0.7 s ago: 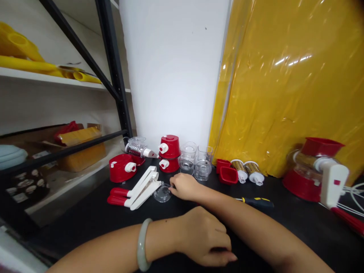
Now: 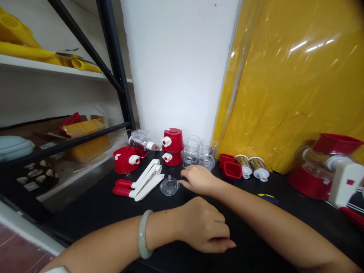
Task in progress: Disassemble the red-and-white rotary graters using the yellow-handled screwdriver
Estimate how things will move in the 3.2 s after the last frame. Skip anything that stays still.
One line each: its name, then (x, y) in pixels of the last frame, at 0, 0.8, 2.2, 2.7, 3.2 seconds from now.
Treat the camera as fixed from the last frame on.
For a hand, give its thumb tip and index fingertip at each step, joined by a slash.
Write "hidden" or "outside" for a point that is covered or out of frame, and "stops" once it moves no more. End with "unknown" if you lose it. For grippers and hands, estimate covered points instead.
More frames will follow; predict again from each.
clear plastic grater housing: (208, 155) (206, 158) (187, 175) (187, 187) (188, 175)
yellow and black screwdriver: (264, 197) (264, 197) (264, 197) (247, 196) (271, 175)
left hand: (235, 251)/(221, 239) (191, 179)/(189, 186) unknown
right hand: (181, 181)/(185, 179) (208, 161)/(209, 151) (203, 167)/(193, 169) (252, 205)/(248, 194) (275, 188)/(271, 177)

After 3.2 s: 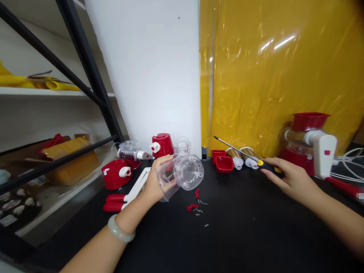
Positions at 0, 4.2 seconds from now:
yellow and black screwdriver: (256, 160) (238, 156)
left hand: (179, 177)/(172, 158) (181, 183)/(180, 158)
right hand: (263, 172)/(258, 162) (255, 139)/(258, 145)

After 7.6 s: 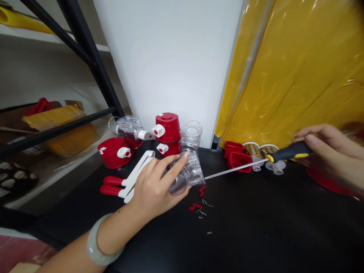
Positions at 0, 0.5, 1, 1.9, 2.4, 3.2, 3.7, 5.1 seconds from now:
clear plastic grater housing: (185, 172) (185, 172) (185, 172) (191, 186) (198, 189) (202, 193) (199, 189) (198, 187)
yellow and black screwdriver: (266, 159) (272, 160) (279, 160) (265, 196) (275, 203) (268, 194) (272, 196) (274, 201)
left hand: (184, 180)/(187, 155) (183, 181)/(187, 156) (184, 181)/(187, 156) (187, 188)/(198, 168) (191, 192)/(207, 177) (196, 195)/(205, 175) (193, 191)/(203, 172) (190, 188)/(201, 169)

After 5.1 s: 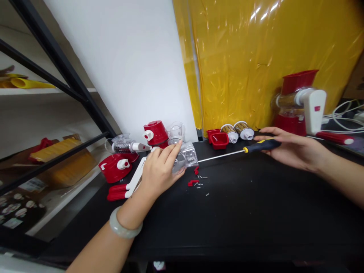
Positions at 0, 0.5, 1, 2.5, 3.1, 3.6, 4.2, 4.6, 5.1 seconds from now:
yellow and black screwdriver: (242, 151) (242, 151) (241, 150) (246, 151) (246, 145) (245, 146) (242, 141) (245, 143) (248, 142)
left hand: (181, 164)/(180, 141) (180, 164)/(180, 141) (181, 165)/(181, 142) (183, 166)/(183, 145) (188, 168)/(186, 148) (187, 169)/(186, 148) (188, 169)/(185, 147) (188, 170)/(186, 148) (184, 169)/(185, 147)
right hand: (269, 135)/(262, 133) (266, 138)/(261, 132) (264, 143)/(263, 131) (261, 136)/(259, 143) (265, 132)/(263, 137) (270, 128)/(263, 140) (265, 140)/(262, 134) (274, 125)/(261, 130) (281, 126)/(282, 127)

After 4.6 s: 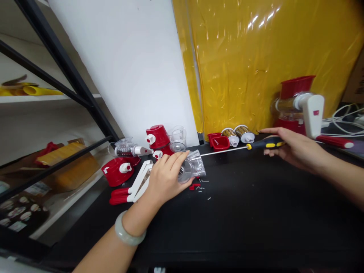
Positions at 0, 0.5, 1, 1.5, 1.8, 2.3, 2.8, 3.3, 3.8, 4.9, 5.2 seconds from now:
right hand: (274, 130)/(261, 134) (280, 130)/(282, 131) (269, 130)/(264, 145) (279, 125)/(268, 137) (273, 139)/(272, 133) (269, 139)/(269, 134) (271, 141)/(269, 135) (270, 138)/(263, 137) (279, 140)/(273, 126) (268, 142)/(269, 128) (273, 131)/(263, 135)

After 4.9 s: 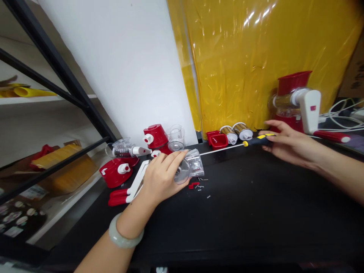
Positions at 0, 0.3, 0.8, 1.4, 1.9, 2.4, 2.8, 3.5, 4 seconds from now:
clear plastic grater housing: (189, 165) (190, 166) (191, 167) (190, 167) (182, 162) (189, 148) (188, 146) (181, 148) (173, 145)
yellow and black screwdriver: (242, 144) (244, 147) (244, 145) (243, 145) (249, 147) (244, 154) (246, 157) stops
clear plastic end cap: hidden hidden hidden hidden (201, 167) (208, 163) (212, 163) (206, 167) (206, 166)
left hand: (187, 173)/(187, 152) (188, 174)/(187, 152) (188, 174)/(188, 153) (188, 173)/(188, 152) (184, 168)/(201, 160) (188, 161)/(208, 156) (190, 163)/(207, 160) (181, 160)/(197, 153) (175, 155)/(172, 142)
right hand: (266, 139)/(266, 125) (271, 128)/(261, 132) (269, 138)/(267, 125) (260, 142)/(260, 134) (265, 139)/(263, 135) (262, 156)/(259, 151) (220, 146)/(208, 151) (208, 152)/(203, 156) (206, 159)/(208, 153)

